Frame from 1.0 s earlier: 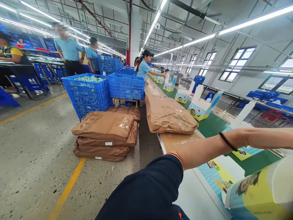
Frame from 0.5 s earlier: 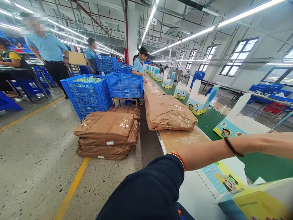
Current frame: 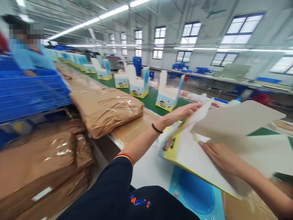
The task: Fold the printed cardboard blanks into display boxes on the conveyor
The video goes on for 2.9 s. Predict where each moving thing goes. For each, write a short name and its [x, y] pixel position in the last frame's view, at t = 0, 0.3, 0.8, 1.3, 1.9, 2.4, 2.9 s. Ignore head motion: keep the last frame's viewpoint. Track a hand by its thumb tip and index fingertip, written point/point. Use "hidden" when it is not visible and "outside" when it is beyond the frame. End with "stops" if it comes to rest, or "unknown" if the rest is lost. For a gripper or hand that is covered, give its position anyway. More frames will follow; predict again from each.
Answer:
blue and yellow printed cardboard box: [215, 147] [211, 155] [198, 148] [194, 145] [193, 151] [193, 149] [203, 142]
left hand: [206, 112]/[207, 107] [192, 113]/[197, 113] [189, 128]/[185, 119] [186, 125]/[184, 115] [184, 141]/[188, 128] [182, 124]/[177, 110] [174, 116]/[173, 101]
right hand: [195, 141]/[198, 151] [185, 145]/[190, 155] [187, 145]/[191, 154] [210, 136]/[215, 115] [196, 142]/[194, 124] [223, 124]/[207, 118] unknown

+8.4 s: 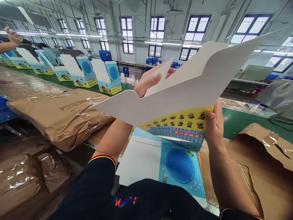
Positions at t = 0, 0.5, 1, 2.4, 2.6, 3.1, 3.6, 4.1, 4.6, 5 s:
blue and yellow printed cardboard box: [179, 101] [182, 92] hidden [168, 94] [173, 95] hidden [169, 122] [161, 120] [158, 125] [161, 130]
right hand: [212, 114]/[205, 96] [217, 107]/[209, 113] [247, 100]/[225, 101] unknown

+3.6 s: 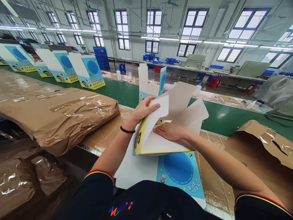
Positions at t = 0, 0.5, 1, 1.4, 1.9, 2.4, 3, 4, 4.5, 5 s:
blue and yellow printed cardboard box: [167, 125] [160, 125] [158, 132] [159, 133] [158, 134] [147, 149] [161, 76] [152, 88] stops
blue and yellow printed cardboard box: [159, 168] [159, 168] [159, 168] [159, 168] [159, 168] [159, 168] [159, 168] [155, 146] [163, 124] [148, 129]
left hand: [162, 106]/[158, 101] [149, 115]/[147, 108] [147, 115]/[148, 117] [152, 132]/[152, 119] [152, 119]/[149, 108] [132, 119]/[130, 107] [137, 132]/[134, 129] [138, 130]/[135, 125] [139, 103]/[137, 100] [119, 71]/[125, 72]
right hand: [152, 128]/[153, 135] [211, 102]/[216, 90] [172, 119]/[167, 119] [164, 128]/[159, 113] [165, 123]/[162, 109] [172, 114]/[169, 110] [171, 91]/[170, 93] [183, 124]/[185, 127] unknown

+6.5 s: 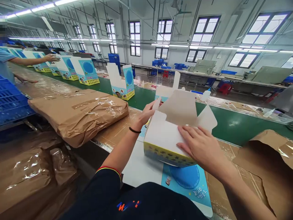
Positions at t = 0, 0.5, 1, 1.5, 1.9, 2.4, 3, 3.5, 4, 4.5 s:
blue and yellow printed cardboard box: [176, 131] [173, 131] [173, 133] [172, 137] [172, 138] [171, 139] [168, 139] [172, 132] [177, 138] [186, 138]
left hand: [160, 110]/[163, 103] [168, 117]/[163, 105] [164, 119]/[163, 105] [167, 125]/[167, 119] [167, 129]/[168, 114] [166, 126]/[166, 113] [161, 123]/[162, 108] [164, 120]/[154, 100] [154, 143]/[153, 127] [149, 143]/[149, 129]
right hand: [179, 139]/[179, 130] [178, 140]/[175, 136] [193, 123]/[193, 110] [184, 127]/[181, 120] [178, 128]/[178, 118] [186, 120]/[185, 114] [186, 121]/[185, 118] [201, 119]/[198, 113] [200, 119]/[196, 118] [215, 137]/[206, 138]

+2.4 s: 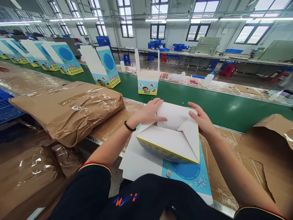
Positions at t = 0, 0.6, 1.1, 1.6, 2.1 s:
blue and yellow printed cardboard box: [170, 133] [167, 134] [169, 131] [177, 134] [187, 133]
left hand: [165, 119]/[165, 104] [159, 116]/[159, 99] [162, 114]/[149, 90] [152, 140]/[149, 123] [147, 138]/[145, 124]
right hand: [187, 111]/[186, 104] [186, 112]/[185, 108] [207, 111]/[202, 105] [203, 109]/[198, 108] [222, 131]/[209, 130]

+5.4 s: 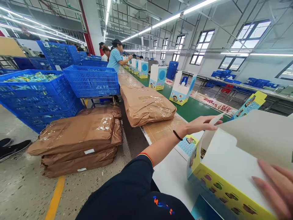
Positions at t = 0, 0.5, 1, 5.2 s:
blue and yellow printed cardboard box: [238, 165] [229, 172] [241, 179] outside
left hand: [218, 128]/[225, 118] [240, 163]/[237, 138] [222, 147]/[223, 132] [188, 143]/[188, 136]

